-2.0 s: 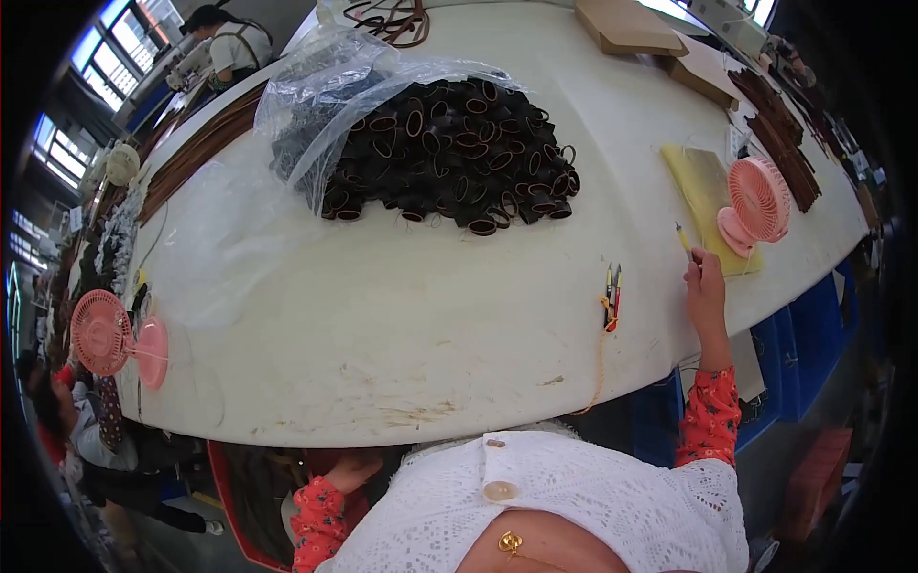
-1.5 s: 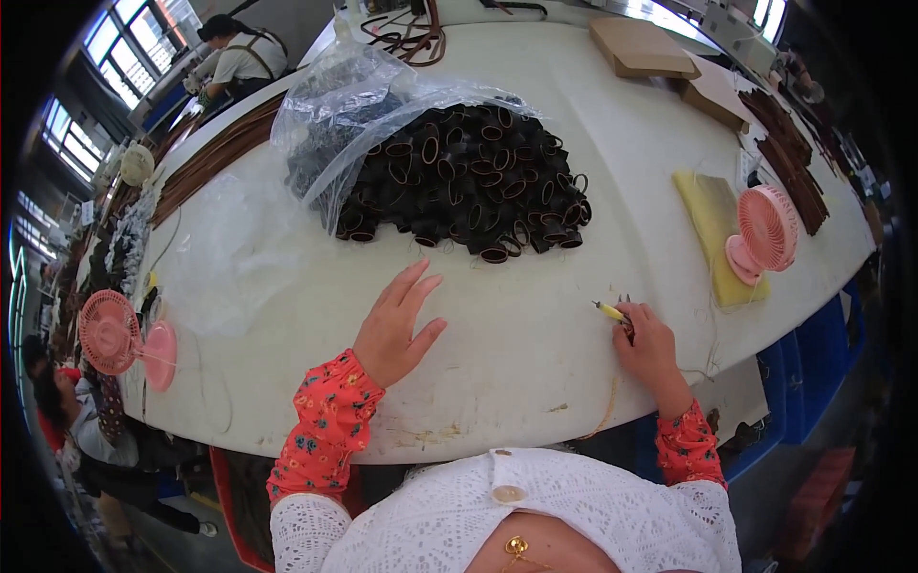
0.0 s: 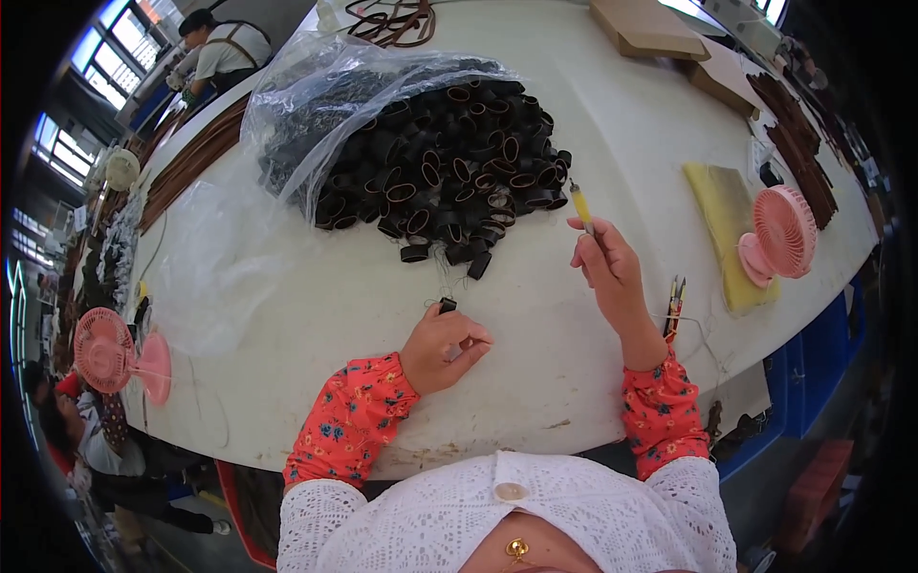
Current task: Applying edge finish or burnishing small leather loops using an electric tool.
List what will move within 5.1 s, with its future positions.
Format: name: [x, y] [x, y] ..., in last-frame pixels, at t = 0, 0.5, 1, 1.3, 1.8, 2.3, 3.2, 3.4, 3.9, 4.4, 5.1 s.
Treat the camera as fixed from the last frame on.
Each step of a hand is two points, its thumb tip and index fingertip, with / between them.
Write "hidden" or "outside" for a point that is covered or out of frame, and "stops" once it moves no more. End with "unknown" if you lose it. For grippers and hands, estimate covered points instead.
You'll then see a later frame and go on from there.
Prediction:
yellow-tipped electric pen tool: [591, 229] [578, 234] [501, 302] [454, 274] [540, 311] [509, 322] [509, 316] [514, 316] [546, 302] [562, 325] [555, 314]
small black leather loop: [448, 305] [469, 329] [465, 326] [462, 324] [462, 324] [471, 326] [474, 320] [476, 320] [462, 310] [478, 365] [486, 371]
left hand: [481, 344]/[482, 342] [508, 402]/[518, 390] [498, 304]/[515, 281] [429, 264]/[459, 250] [432, 317]/[425, 269] [304, 293]/[298, 278] [351, 354]/[348, 337] [361, 359]/[355, 334] [462, 322]/[458, 301] [484, 377]/[480, 348] [495, 389]/[484, 357]
right hand: [584, 237]/[571, 222] [575, 247]/[566, 232] [508, 324]/[501, 284] [498, 354]/[482, 320] [515, 330]/[503, 302] [504, 338]/[483, 333] [505, 334]/[483, 326] [507, 333]/[487, 326] [515, 316]/[508, 305] [521, 350]/[521, 335] [541, 333]/[528, 306]

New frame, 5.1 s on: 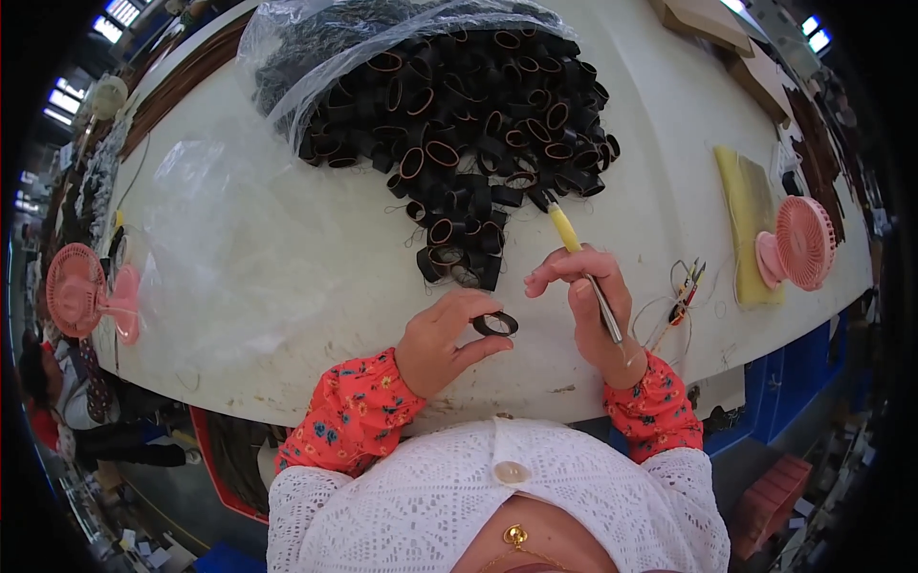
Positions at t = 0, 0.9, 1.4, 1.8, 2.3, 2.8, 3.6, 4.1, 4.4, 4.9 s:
yellow-tipped electric pen tool: [587, 272] [555, 286] [552, 286] [552, 289] [552, 287] [591, 255] [569, 271] [571, 272] [565, 273] [606, 251]
small black leather loop: [495, 324] [505, 293] [508, 298] [509, 303] [505, 304] [494, 305] [496, 311] [498, 313] [493, 314] [472, 300]
left hand: [502, 345]/[495, 308] [487, 293]/[499, 272] [494, 299]/[495, 292] [494, 300]/[497, 283] [492, 300]/[495, 294] [484, 292]/[483, 290] [490, 299]/[488, 294] [491, 300]/[490, 296] [486, 302]/[484, 298] [470, 287]/[468, 286]
right hand: [570, 292]/[557, 259] [527, 298]/[523, 280] [526, 303]/[522, 285] [526, 302]/[525, 287] [522, 306]/[522, 288] [590, 264]/[558, 223] [561, 272]/[541, 282] [560, 274]/[539, 282] [555, 273]/[532, 281] [593, 255]/[573, 234]

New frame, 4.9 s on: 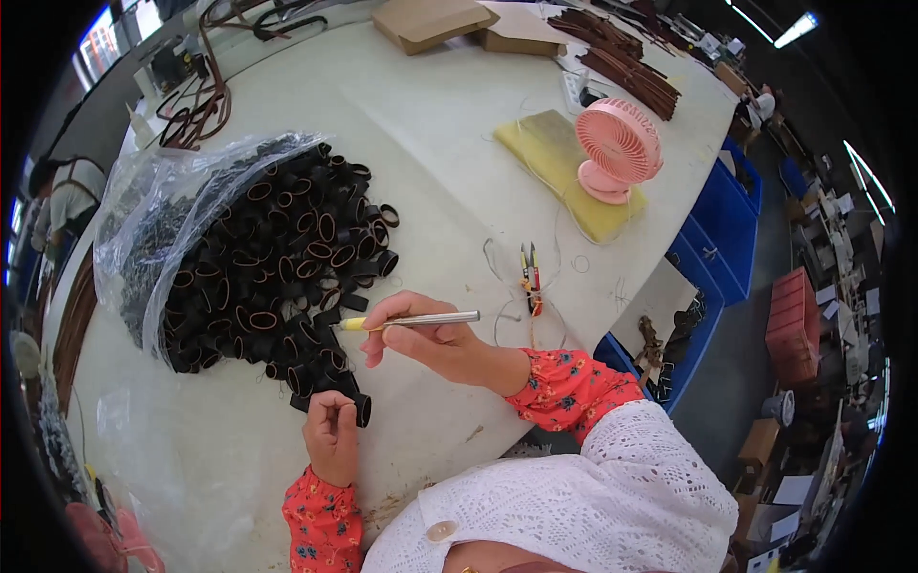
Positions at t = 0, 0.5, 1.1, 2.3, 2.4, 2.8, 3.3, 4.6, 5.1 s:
yellow-tipped electric pen tool: [406, 321] [396, 364] [338, 372] hidden hidden hidden [386, 398] [394, 322] [408, 316]
small black leather loop: [361, 410] hidden hidden hidden hidden hidden hidden [370, 386] [386, 470]
left hand: [348, 404]/[347, 403] [355, 390]/[358, 351] [322, 350]/[339, 368] [334, 389]/[347, 400] [331, 395]/[344, 406] [341, 397]/[360, 410] [388, 377]/[408, 394] [388, 397]/[373, 362] [395, 479]/[400, 455]
right hand: [396, 333]/[372, 327] [388, 374]/[390, 355] [628, 245]/[618, 252] [567, 117]/[570, 113] [558, 114]/[565, 111] [560, 115]/[567, 108] [720, 136]/[708, 123] [392, 338]/[368, 309] [410, 349]/[386, 324]

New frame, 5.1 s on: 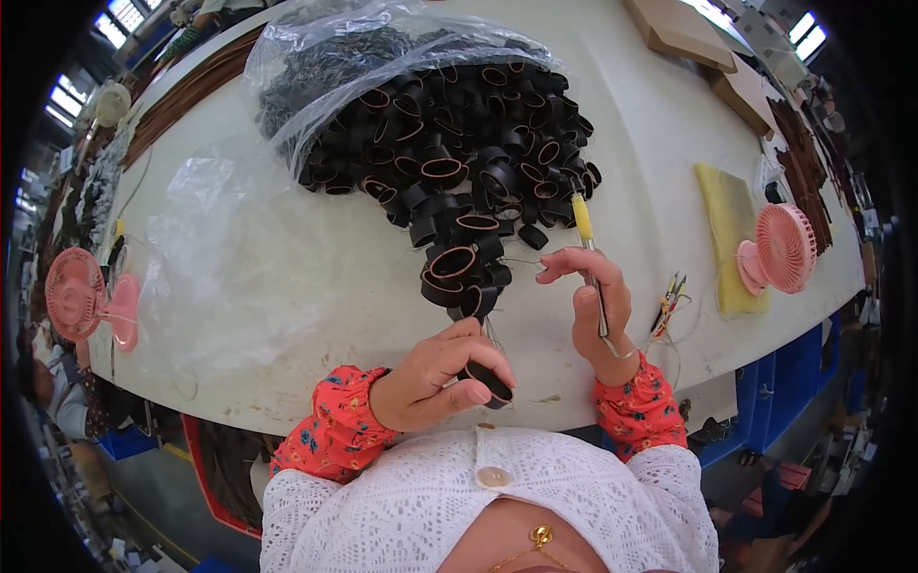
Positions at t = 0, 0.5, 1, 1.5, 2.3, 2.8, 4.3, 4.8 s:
yellow-tipped electric pen tool: [591, 261] [546, 280] [550, 280] [533, 297] [536, 296] [576, 282] [557, 288] [524, 306]
small black leather loop: [486, 384] [494, 304] [499, 299] [495, 308] [490, 327] [488, 325] [487, 328] [484, 320]
left hand: [493, 397]/[506, 377] [500, 321]/[495, 282] [484, 317]/[481, 277] [477, 314]/[493, 292] [479, 308]/[479, 311] [482, 314]/[480, 309] [482, 317]/[480, 311] [475, 304]/[479, 294]
right hand: [575, 289]/[565, 255] [511, 310]/[519, 279] [519, 304]/[522, 282] [518, 316]/[509, 303] [513, 324]/[511, 303] [579, 279]/[551, 293] [550, 288]/[527, 302] [503, 317]/[503, 293]

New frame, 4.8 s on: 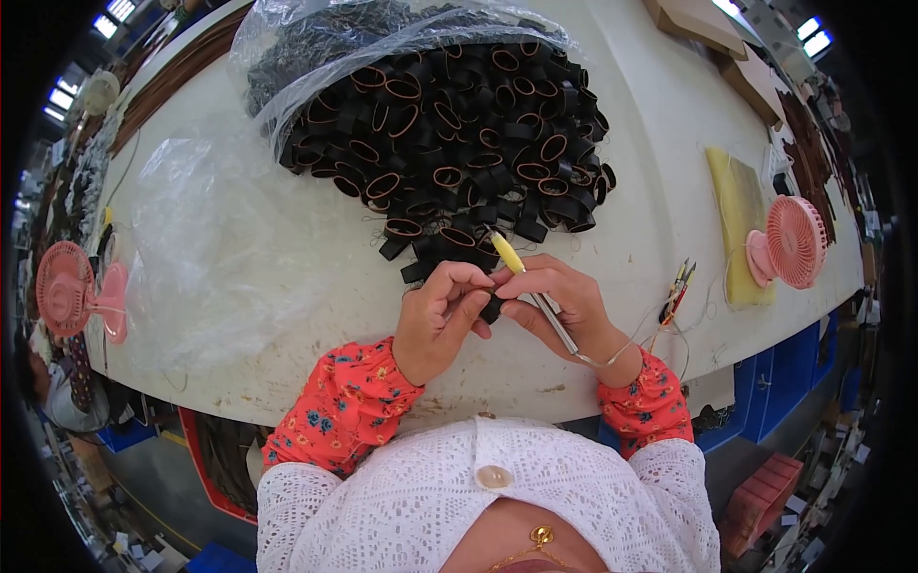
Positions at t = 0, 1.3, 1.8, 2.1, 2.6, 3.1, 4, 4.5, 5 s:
yellow-tipped electric pen tool: [535, 292] [548, 295] [548, 297] [552, 296] [546, 300] [590, 274] [568, 280] stops
right hand: [511, 303]/[513, 279] [507, 316]/[525, 296] [507, 319]/[526, 299] [512, 316]/[531, 298] [508, 318]/[523, 302] [591, 286]/[552, 274] [553, 281]/[524, 290] stops

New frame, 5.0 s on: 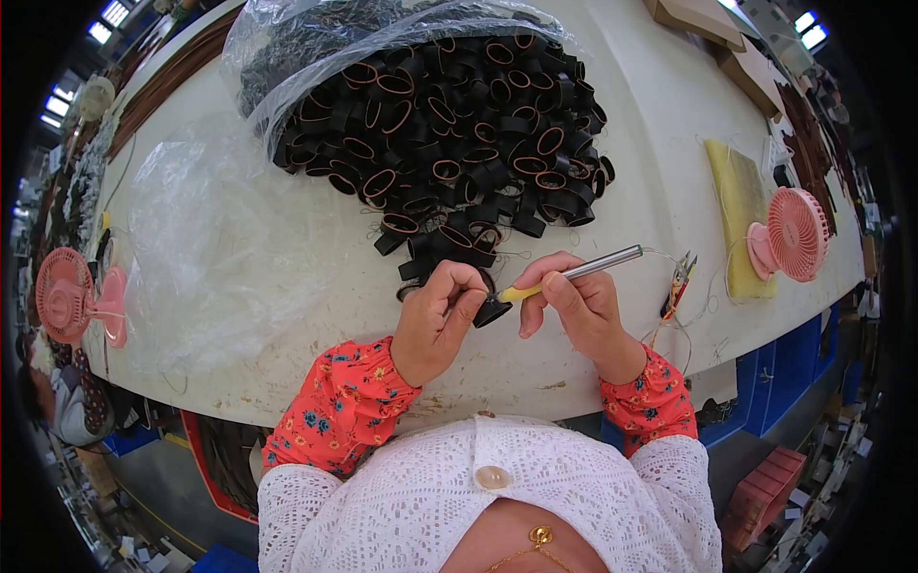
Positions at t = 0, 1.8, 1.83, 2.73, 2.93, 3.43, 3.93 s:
yellow-tipped electric pen tool: [567, 276] [553, 288] [553, 288] [553, 286] [552, 287] [557, 279] [589, 284]
small black leather loop: hidden [498, 280] [498, 281] [500, 283] [502, 284] [508, 285] [478, 267]
right hand: [552, 279]/[522, 286] [516, 291]/[529, 276] [517, 291]/[529, 276] [515, 289]/[528, 274] [520, 287]/[532, 272] [535, 278]/[540, 264] [585, 285]/[556, 274]

